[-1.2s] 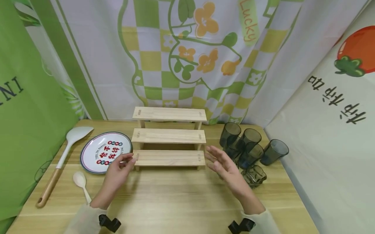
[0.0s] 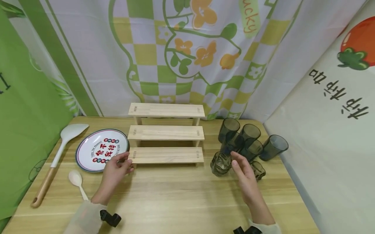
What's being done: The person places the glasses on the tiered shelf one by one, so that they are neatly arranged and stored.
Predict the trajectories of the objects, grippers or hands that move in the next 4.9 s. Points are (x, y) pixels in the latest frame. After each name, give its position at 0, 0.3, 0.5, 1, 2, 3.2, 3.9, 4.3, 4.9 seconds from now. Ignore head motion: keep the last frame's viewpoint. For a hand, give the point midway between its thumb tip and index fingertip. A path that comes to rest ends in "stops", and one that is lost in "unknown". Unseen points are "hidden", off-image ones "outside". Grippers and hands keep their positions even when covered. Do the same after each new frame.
short faceted smoky glass: (221, 164) (218, 164) (219, 163) (219, 163) (207, 147) (145, 99) (140, 99) stops
right hand: (235, 156) (227, 160) (223, 158) (219, 159) (207, 143) (145, 95) (149, 93) (200, 114) (257, 154)

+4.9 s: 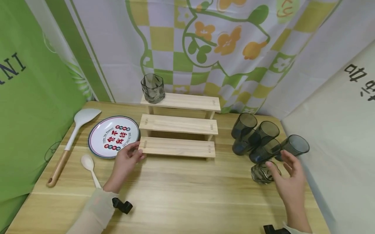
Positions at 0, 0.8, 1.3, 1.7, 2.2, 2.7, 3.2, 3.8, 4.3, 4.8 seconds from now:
short faceted smoky glass: (264, 173) (252, 172) (249, 171) (246, 169) (238, 158) (207, 111) (183, 91) stops
right hand: (276, 156) (257, 163) (249, 165) (245, 164) (237, 151) (205, 105) (180, 85) (181, 84) (236, 95) (276, 135)

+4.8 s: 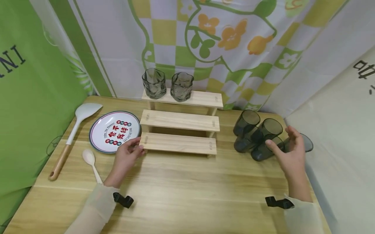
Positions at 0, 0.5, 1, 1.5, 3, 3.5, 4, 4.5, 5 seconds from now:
tall blue-gray tumbler: (265, 150) (267, 152) (267, 153) (267, 154) (216, 86) (211, 83) stops
right hand: (279, 133) (273, 143) (269, 147) (269, 149) (216, 75) (211, 73) (226, 80) (260, 119) (255, 132)

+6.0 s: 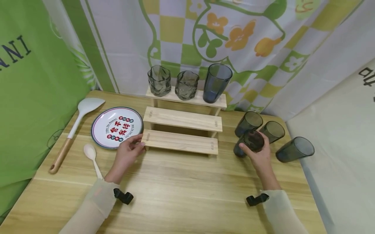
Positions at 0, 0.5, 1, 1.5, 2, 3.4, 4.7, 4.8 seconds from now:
tall blue-gray tumbler: (248, 144) (241, 132) (174, 105) (158, 103) stops
tall blue-gray tumbler: (249, 123) (249, 123) (249, 123) (249, 123) (249, 123) (249, 123) (242, 130) (242, 130)
right hand: (251, 138) (240, 123) (174, 97) (158, 95) (163, 105) (254, 116) (244, 125) (244, 125)

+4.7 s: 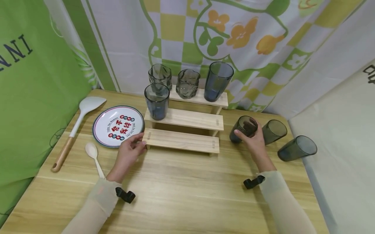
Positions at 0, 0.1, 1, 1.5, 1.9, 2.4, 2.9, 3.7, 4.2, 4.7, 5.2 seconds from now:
tall blue-gray tumbler: (243, 129) (243, 129) (216, 112) (193, 107) (192, 106) (189, 104) stops
tall blue-gray tumbler: (272, 132) (272, 132) (272, 132) (272, 132) (272, 132) (272, 132) (272, 132) (264, 133) (263, 133) (247, 119) (217, 112)
right hand: (245, 124) (246, 124) (216, 104) (196, 101) (198, 109) (200, 108) (276, 115) (269, 127) (267, 127) (249, 112) (219, 105)

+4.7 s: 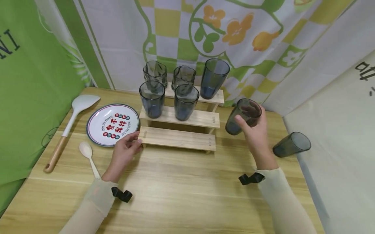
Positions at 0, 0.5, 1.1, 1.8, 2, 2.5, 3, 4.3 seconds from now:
tall blue-gray tumbler: (243, 116) (213, 109) (212, 107) stops
tall blue-gray tumbler: (292, 144) (292, 144) (292, 144) (292, 144) (292, 144) (293, 145) (290, 144) (190, 134)
right hand: (245, 109) (215, 103) (215, 107) (254, 110) (280, 116) (302, 135) (293, 137) (191, 128)

